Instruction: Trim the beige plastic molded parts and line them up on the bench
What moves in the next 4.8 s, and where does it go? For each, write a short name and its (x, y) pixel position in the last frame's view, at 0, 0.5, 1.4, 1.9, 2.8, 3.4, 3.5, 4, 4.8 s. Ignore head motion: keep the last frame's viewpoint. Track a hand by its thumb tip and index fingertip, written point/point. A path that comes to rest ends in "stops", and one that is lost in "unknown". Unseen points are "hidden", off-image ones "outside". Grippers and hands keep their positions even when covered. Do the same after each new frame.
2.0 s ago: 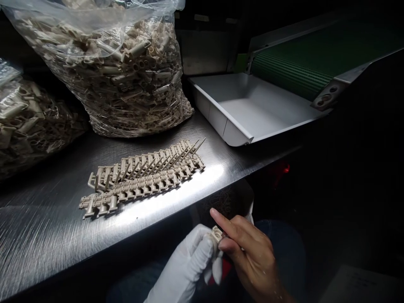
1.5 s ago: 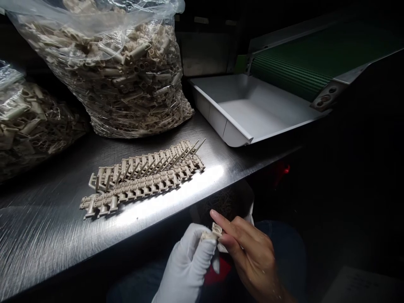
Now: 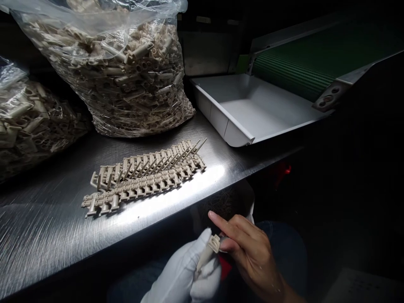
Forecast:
beige plastic molded part: (208, 252) (207, 250) (205, 245) (207, 244) (201, 246) (202, 248) (204, 250) (199, 247) (194, 239)
white-handled trimming knife: hidden hidden (238, 245) (239, 243) (233, 246) (235, 246) (236, 247) (235, 245) (255, 230)
left hand: (212, 228)/(206, 271) (211, 226)/(203, 272) (209, 241)/(211, 259) (208, 248)/(214, 259) (202, 244)/(207, 259) (203, 248)/(208, 266) (205, 252)/(208, 265) (201, 246)/(206, 261) (200, 234)/(201, 253)
right hand: (223, 243)/(212, 212) (221, 240)/(208, 218) (223, 245)/(224, 242) (217, 240)/(224, 243) (220, 247)/(227, 243) (217, 246)/(224, 244) (217, 247)/(222, 245) (218, 245)/(223, 243) (236, 238)/(219, 235)

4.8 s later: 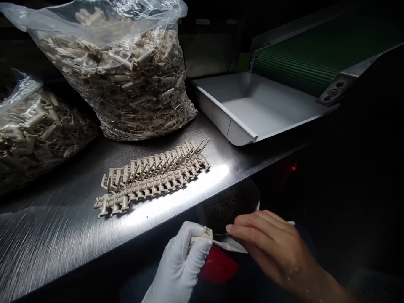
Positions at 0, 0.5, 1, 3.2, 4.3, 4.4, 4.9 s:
white-handled trimming knife: (262, 227) (220, 238) (220, 239) (221, 220) hidden hidden hidden
right hand: (243, 236)/(227, 232) (236, 245)/(218, 236) (237, 245)/(220, 236) (220, 227)/(209, 206) (215, 240)/(206, 212) (215, 241)/(204, 216) (216, 246)/(206, 223)

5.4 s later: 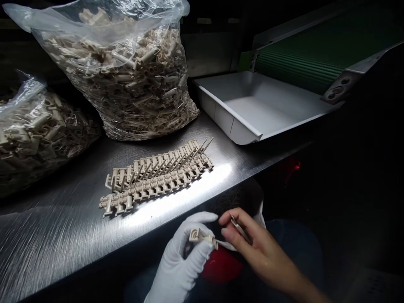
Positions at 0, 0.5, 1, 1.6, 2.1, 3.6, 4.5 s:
beige plastic molded part: (203, 238) (204, 241) (206, 243) (208, 241) (212, 242) (79, 194) (79, 194)
white-handled trimming knife: (240, 229) (304, 205) (308, 213) (248, 232) (246, 236) hidden hidden
left hand: (213, 235)/(213, 236) (209, 241)/(215, 245) (205, 245)/(211, 238) (205, 241)/(216, 231) (211, 239)/(226, 241) (119, 215)/(133, 189) (215, 217)/(222, 242)
right hand: (223, 229)/(219, 229) (227, 229)/(222, 220) (229, 233)/(242, 251) (226, 227)/(230, 234) (227, 233)/(230, 240) (208, 248)/(206, 248) (225, 249)/(215, 208)

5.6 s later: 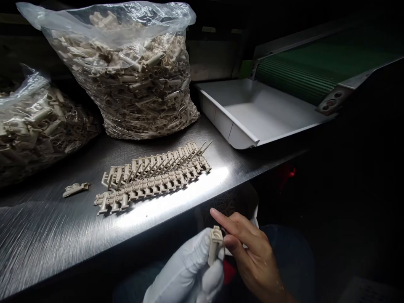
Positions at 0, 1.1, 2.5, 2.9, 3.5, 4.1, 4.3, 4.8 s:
beige plastic molded part: (215, 245) (213, 236) (213, 243) (209, 248) (209, 244) (202, 237) (201, 237) (199, 244)
white-handled trimming knife: hidden hidden hidden hidden (239, 230) (307, 213) (307, 222) (263, 230)
left hand: (214, 227)/(217, 259) (215, 233)/(213, 252) (214, 242)/(213, 253) (208, 229)/(210, 265) (207, 226)/(208, 277) (199, 240)/(206, 225) (199, 239)/(204, 227) (196, 244)/(203, 232)
right hand: (225, 241)/(211, 211) (226, 235)/(214, 211) (223, 245)/(215, 210) (226, 244)/(214, 213) (224, 233)/(218, 207) (233, 225)/(233, 234) (228, 236)/(228, 241) (224, 226)/(232, 237)

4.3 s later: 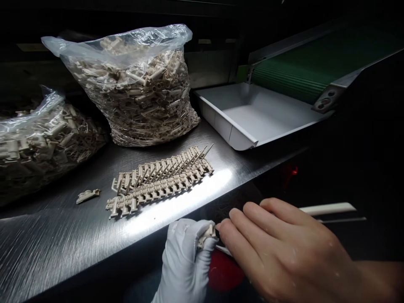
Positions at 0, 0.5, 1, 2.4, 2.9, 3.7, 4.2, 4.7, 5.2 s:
white-handled trimming knife: (302, 212) (264, 223) (249, 225) (223, 234) (242, 236) (245, 235) (244, 235) (246, 238) (250, 222)
left hand: (206, 237)/(210, 225) (203, 242)/(209, 229) (208, 238)/(218, 231) (210, 228)/(216, 242) (214, 238)/(218, 251) (213, 236)/(216, 254) (212, 235)/(219, 240) (215, 236)/(220, 246) (213, 230)/(215, 243)
right hand: (232, 229)/(233, 235) (228, 221)/(236, 232) (234, 223)/(238, 230) (226, 237)/(212, 220) (226, 235)/(229, 235) (226, 239)/(234, 241) (226, 235)/(230, 234) (229, 233)/(231, 239) (244, 224)/(234, 220)

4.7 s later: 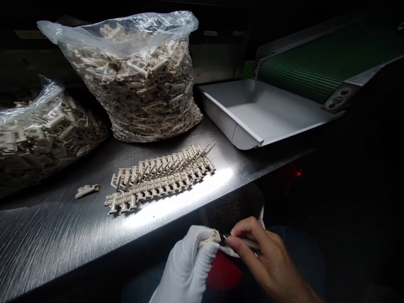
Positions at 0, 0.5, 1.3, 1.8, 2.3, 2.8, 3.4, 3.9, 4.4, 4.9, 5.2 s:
beige plastic molded part: (211, 239) (206, 238) (208, 241) (214, 239) (220, 241) (209, 239) (209, 241) (211, 241) (214, 238) (207, 236) (210, 239)
white-handled trimming knife: (248, 242) (253, 226) (273, 219) (249, 241) (238, 237) (226, 233) (227, 235) (241, 233) (254, 230) (222, 234) (244, 236)
right hand: (231, 237)/(232, 242) (246, 228)/(237, 223) (244, 223)/(232, 221) (217, 243)/(215, 231) (239, 227)/(229, 208) (225, 240)/(219, 210) (224, 241)/(217, 211) (224, 244)/(215, 212) (232, 225)/(228, 230) (229, 231)/(214, 219) (227, 231)/(225, 235)

